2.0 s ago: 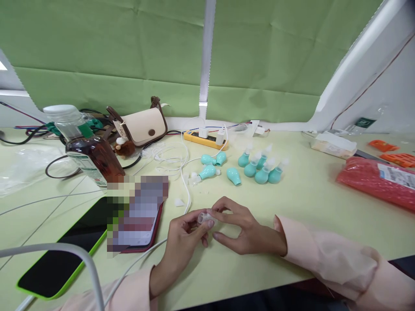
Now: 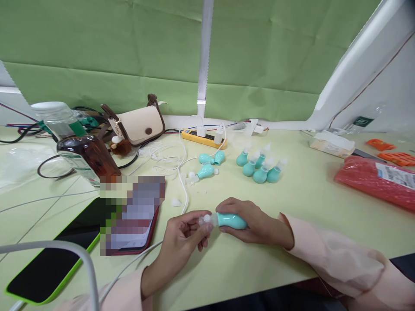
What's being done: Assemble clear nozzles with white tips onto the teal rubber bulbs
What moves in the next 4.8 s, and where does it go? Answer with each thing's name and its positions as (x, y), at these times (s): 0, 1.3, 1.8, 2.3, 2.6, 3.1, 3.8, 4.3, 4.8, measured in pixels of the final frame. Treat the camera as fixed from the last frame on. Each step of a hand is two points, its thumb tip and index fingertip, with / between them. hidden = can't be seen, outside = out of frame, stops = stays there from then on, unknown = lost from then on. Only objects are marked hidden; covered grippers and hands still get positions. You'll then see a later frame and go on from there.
clear plastic nozzle: (208, 221) (220, 239) (204, 219) (213, 238) (222, 240) (224, 250) (221, 245) (242, 175) (246, 164)
teal rubber bulb: (231, 222) (239, 230) (203, 223) (201, 252) (206, 246) (205, 254) (203, 251) (227, 186) (242, 174)
white cone tip: hidden hidden (239, 213) (233, 225) (235, 231) (237, 245) (233, 240) (251, 166) (250, 155)
left hand: (215, 225)/(215, 218) (219, 250)/(233, 242) (213, 223)/(212, 210) (207, 228)/(214, 247) (219, 246)/(227, 243) (230, 257)/(228, 265) (224, 249)/(226, 260) (196, 210)/(205, 199) (176, 206)/(184, 206)
right hand: (225, 231)/(219, 217) (235, 257)/(229, 228) (244, 215)/(232, 200) (236, 243)/(226, 222) (237, 250)/(223, 227) (238, 262)/(233, 254) (234, 258)/(229, 249) (243, 169)/(242, 173) (246, 154)/(249, 153)

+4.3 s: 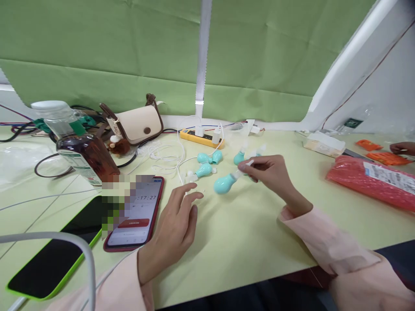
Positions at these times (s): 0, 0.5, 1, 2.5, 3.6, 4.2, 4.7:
clear plastic nozzle: (238, 173) (242, 163) stops
teal rubber bulb: (224, 184) (238, 173) stops
white cone tip: (247, 164) (246, 154) (245, 158) stops
clear plastic nozzle: (193, 178) (193, 178) (193, 178) (192, 184) (193, 208) (205, 222) (209, 222)
left hand: (194, 207)/(203, 196) (174, 204)/(182, 204) (179, 201)/(189, 201) (200, 217)/(206, 206) (203, 210)/(196, 201) (216, 230)/(211, 219) (217, 231)/(212, 217)
right hand: (239, 168)/(238, 171) (242, 154)/(245, 153) (207, 179)/(196, 166) (201, 184)/(194, 182) (200, 187)/(198, 190) (214, 219)/(202, 220) (216, 223)/(210, 222)

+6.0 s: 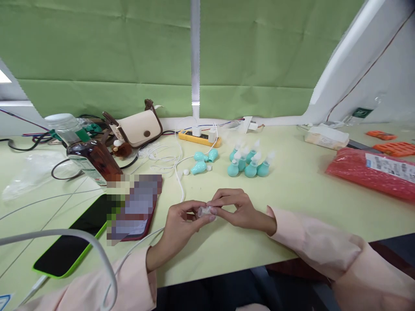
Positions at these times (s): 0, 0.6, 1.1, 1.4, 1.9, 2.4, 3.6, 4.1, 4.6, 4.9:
clear plastic nozzle: (206, 212) (206, 218) (204, 218) (205, 215) (206, 215) (205, 215) (211, 217) (215, 221) (214, 217) (215, 217)
white cable: (156, 232) (156, 232) (156, 232) (156, 232) (156, 232) (156, 232) (156, 232) (156, 232) (156, 232) (190, 206)
left hand: (213, 218)/(210, 209) (213, 224)/(209, 217) (211, 224)/(207, 214) (209, 221)/(207, 210) (206, 219)/(209, 212) (207, 220)/(210, 212) (206, 227)/(214, 213) (202, 260)/(207, 240) (146, 198)/(151, 189) (218, 228)/(211, 208)
right hand: (212, 211)/(206, 210) (210, 217)/(206, 216) (210, 219)/(205, 214) (211, 215)/(204, 211) (213, 218)/(206, 208) (216, 215)/(207, 209) (213, 216)/(207, 213) (218, 222)/(209, 218) (217, 217)/(208, 216) (218, 219)/(212, 213)

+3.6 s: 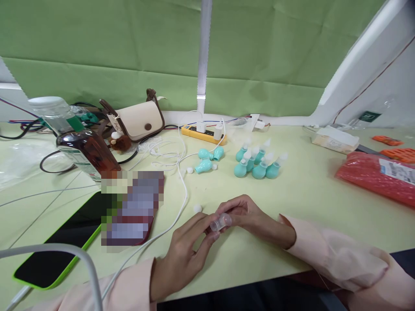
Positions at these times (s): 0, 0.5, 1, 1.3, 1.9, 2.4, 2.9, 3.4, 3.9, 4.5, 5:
clear plastic nozzle: (220, 223) (227, 228) (225, 224) (227, 224) (214, 221) (206, 215) (205, 218) (203, 218) (207, 216) (208, 221) (207, 224)
teal rubber bulb: (204, 166) (204, 166) (204, 166) (204, 166) (204, 166) (204, 166) (200, 167) (228, 215) (233, 218) (233, 219) (231, 225)
white cable: (159, 235) (159, 235) (159, 235) (194, 208) (192, 201) stops
left hand: (215, 234)/(224, 219) (213, 275)/(218, 252) (149, 200)/(154, 190) (230, 237)/(221, 213) (216, 230)/(214, 211) (211, 223)/(208, 212) (213, 224)/(208, 215) (213, 228)/(208, 214) (211, 225)/(211, 214) (214, 230)/(214, 219) (212, 231)/(214, 229)
right hand: (223, 222)/(216, 218) (231, 230)/(219, 225) (229, 224)/(217, 221) (230, 227)/(222, 218) (221, 234)/(216, 216) (219, 198)/(211, 180) (203, 173)/(198, 166) (225, 223)/(220, 210) (223, 229)/(222, 213) (222, 233)/(225, 221) (222, 240)/(222, 224)

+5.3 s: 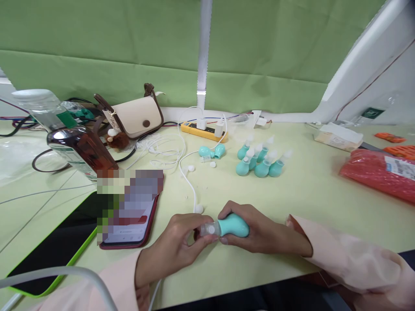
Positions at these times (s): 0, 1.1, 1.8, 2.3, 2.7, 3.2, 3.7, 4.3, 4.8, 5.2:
clear plastic nozzle: (209, 229) (196, 208) (210, 216) (212, 225) (213, 231) (220, 229) (260, 173) stops
teal rubber bulb: (233, 226) (188, 237) (192, 235) (194, 233) (196, 240) (202, 240) (253, 186) (256, 183) stops
white cone tip: (213, 164) (212, 163) (220, 204) (222, 223) (222, 230) (232, 224) (267, 168) stops
left hand: (216, 237)/(221, 233) (208, 216)/(197, 211) (214, 224)/(210, 235) (216, 231)/(216, 244) (216, 239)/(225, 239) (215, 243)/(222, 222) (214, 247)/(215, 251) (205, 250)/(201, 262) (209, 242)/(208, 259) (211, 232)/(208, 247)
right hand: (224, 242)/(223, 226) (215, 166)/(211, 164) (221, 218)/(221, 203) (229, 235)/(219, 220) (228, 242)/(219, 231) (238, 241)/(222, 221) (270, 172)/(263, 171) (250, 163)/(246, 149) (208, 168)/(198, 162) (209, 171)/(206, 173)

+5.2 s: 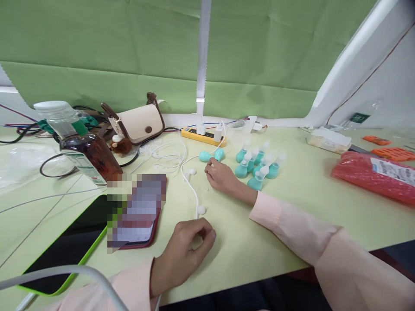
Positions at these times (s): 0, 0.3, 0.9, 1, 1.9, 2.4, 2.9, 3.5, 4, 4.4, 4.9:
clear plastic nozzle: (209, 168) (206, 203) (193, 201) (193, 201) (207, 212) (206, 213) (204, 213) (202, 209) (201, 213) (203, 213) (204, 209)
teal rubber bulb: (219, 155) (219, 155) (219, 155) (219, 155) (219, 155) (219, 155) (219, 155) (219, 155) (219, 155) (217, 153) (227, 203)
left hand: (214, 230)/(212, 244) (202, 209)/(203, 203) (194, 200)/(190, 196) (196, 201)/(192, 196) (212, 215)/(211, 207) (209, 216)/(210, 208) (208, 218)/(210, 211) (207, 213)/(205, 204) (209, 218)/(205, 208) (208, 217)/(206, 210) (208, 216)/(204, 206)
right hand: (209, 174)/(207, 175) (215, 213)/(213, 212) (209, 192)/(204, 180) (208, 192)/(205, 191) (215, 217)/(211, 206) (213, 222)/(205, 211) (216, 227)/(206, 210) (216, 227)/(202, 204) (205, 168)/(201, 147) (207, 159)/(201, 144) (235, 217)/(230, 195)

